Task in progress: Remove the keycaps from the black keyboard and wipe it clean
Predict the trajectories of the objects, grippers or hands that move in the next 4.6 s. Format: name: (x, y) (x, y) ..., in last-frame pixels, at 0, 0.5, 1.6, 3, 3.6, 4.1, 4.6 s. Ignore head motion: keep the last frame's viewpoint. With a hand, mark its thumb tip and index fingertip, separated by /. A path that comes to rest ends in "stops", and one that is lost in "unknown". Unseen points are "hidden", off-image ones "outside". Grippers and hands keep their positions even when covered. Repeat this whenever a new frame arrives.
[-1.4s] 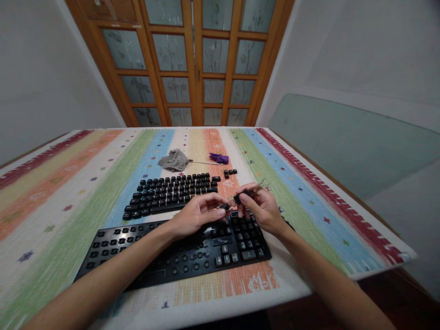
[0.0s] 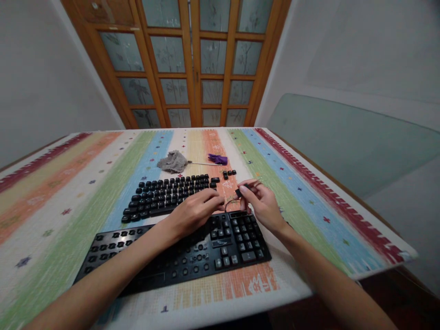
wire keycap puller with black handle: (240, 192) (256, 181) (260, 179) (244, 200) (233, 213) (231, 205) (236, 196)
left hand: (221, 208)/(226, 206) (233, 189)/(234, 190) (231, 177)/(232, 177) (220, 189)/(219, 198) (223, 229)/(229, 224) (222, 230)/(229, 222) (223, 229)/(228, 219)
right hand: (240, 187)/(239, 189) (256, 175)/(254, 177) (260, 174)/(258, 175) (233, 211)/(238, 207) (225, 224)/(230, 217) (222, 217)/(226, 215) (226, 201)/(231, 203)

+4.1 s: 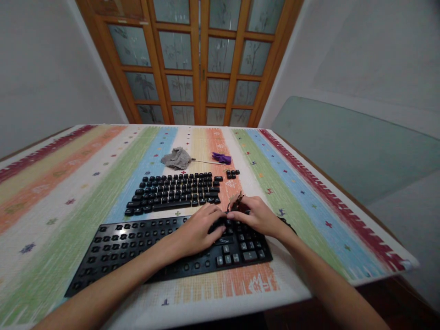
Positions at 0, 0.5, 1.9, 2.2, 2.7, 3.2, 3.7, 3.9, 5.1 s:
wire keycap puller with black handle: (235, 204) (241, 195) (253, 195) (248, 205) (246, 208) (245, 208) (246, 207) (239, 212) (220, 208)
black keycap: hidden (231, 218) (229, 191) (234, 175) hidden hidden hidden (239, 176) (239, 176)
left hand: (224, 228)/(232, 221) (226, 228)/(231, 218) (227, 194)/(229, 191) (236, 178)/(238, 177) (239, 176)/(240, 177) (237, 176)/(238, 177) (239, 176)/(240, 176) (231, 186)/(233, 187) (207, 232)/(214, 226)
right hand: (226, 215)/(230, 213) (231, 200)/(235, 202) (242, 201)/(243, 197) (234, 215)/(235, 211) (234, 220)/(234, 214) (235, 220)/(234, 214) (235, 216)/(235, 210) (229, 227)/(230, 217) (209, 220)/(215, 220)

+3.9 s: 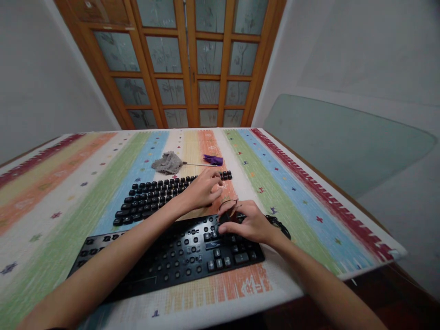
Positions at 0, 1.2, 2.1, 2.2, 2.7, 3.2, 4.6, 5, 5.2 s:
wire keycap puller with black handle: (228, 214) (209, 212) (220, 215) (222, 214) (234, 202) (237, 202) (233, 209) (231, 210) (229, 213)
black keycap: hidden (206, 234) (211, 227) (202, 225) hidden hidden (222, 180) stops
left hand: (221, 188)/(223, 188) (198, 236)/(205, 230) (209, 235)/(209, 223) (206, 234)/(207, 221) (202, 242)/(207, 237) (207, 202)/(212, 196) (222, 184)/(222, 184) (214, 179)/(215, 185) (206, 197)/(211, 188)
right hand: (217, 230)/(218, 221) (197, 225)/(205, 224) (213, 223)/(214, 216) (215, 221)/(216, 216) (225, 210)/(227, 204) (228, 210)/(229, 205) (223, 218)/(225, 213) (220, 224)/(224, 219) (219, 229)/(221, 220)

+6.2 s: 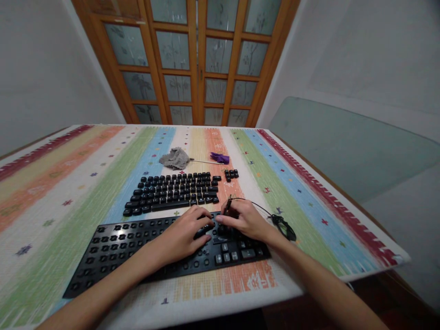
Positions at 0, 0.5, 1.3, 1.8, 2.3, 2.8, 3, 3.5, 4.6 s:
wire keycap puller with black handle: (227, 207) (237, 199) (246, 203) (248, 197) (264, 188) (261, 191) (260, 191) (255, 195) (240, 213)
black keycap: (222, 229) (226, 223) (230, 217) (230, 206) (235, 178) hidden hidden hidden (234, 180)
left hand: (210, 236)/(215, 229) (214, 233)/(216, 224) (227, 221)/(226, 216) (229, 210)/(234, 210) (236, 180)/(235, 180) (236, 180)/(232, 181) (235, 180)/(231, 181) (234, 178)/(232, 177) (222, 237)/(226, 234)
right hand: (215, 219)/(224, 220) (224, 209)/(228, 211) (232, 212)/(231, 210) (235, 205)/(236, 202) (249, 189)/(249, 192) (245, 195)/(246, 195) (245, 194)/(247, 197) (242, 200)/(244, 201) (228, 228)/(231, 222)

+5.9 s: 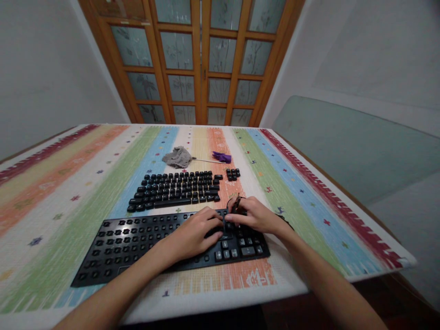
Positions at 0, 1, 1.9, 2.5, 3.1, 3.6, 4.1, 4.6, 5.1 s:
wire keycap puller with black handle: (235, 205) (242, 201) (243, 203) (242, 207) (245, 205) (241, 220) (240, 223) (236, 228) (236, 210)
black keycap: (229, 226) (229, 214) (240, 181) stops
left hand: (221, 234)/(226, 232) (227, 228)/(230, 224) (237, 183)/(237, 182) (238, 178)/(239, 179) (237, 177)/(236, 177) (211, 232)/(214, 229) (217, 263)/(221, 247) stops
right hand: (225, 218)/(229, 218) (229, 212)/(233, 212) (231, 218)/(232, 214) (230, 224)/(232, 218) (233, 220)/(234, 215) (229, 246)/(232, 233) (228, 245)/(231, 236) (223, 245)/(228, 241) (224, 224)/(230, 222)

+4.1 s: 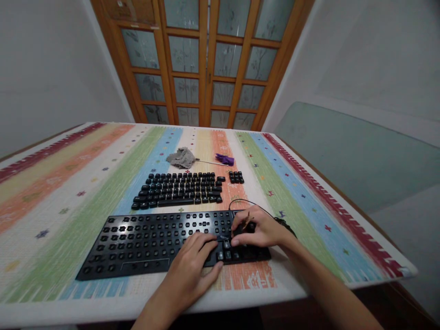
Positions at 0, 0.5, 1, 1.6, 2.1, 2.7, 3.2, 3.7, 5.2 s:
wire keycap puller with black handle: (243, 225) (238, 229) (240, 211) (250, 214) (249, 217) (250, 211) (273, 185) (280, 181) (261, 199)
black keycap: (227, 245) hidden hidden hidden (230, 235) (236, 214) (249, 189) (242, 182) (240, 185)
left hand: (219, 263)/(223, 247) (219, 262)/(222, 246) (221, 261)/(223, 245) (232, 247)/(229, 228) (225, 240)/(226, 237) (231, 230)/(235, 230) (245, 190)/(246, 189) (240, 184)/(240, 183) (233, 189)/(229, 194)
right hand: (231, 246)/(233, 236) (226, 245)/(230, 242) (227, 225)/(233, 222) (235, 229)/(236, 224) (234, 231)/(236, 226) (236, 226)/(237, 219) (258, 184)/(260, 188) (264, 179)/(267, 185) (245, 209)/(247, 209)

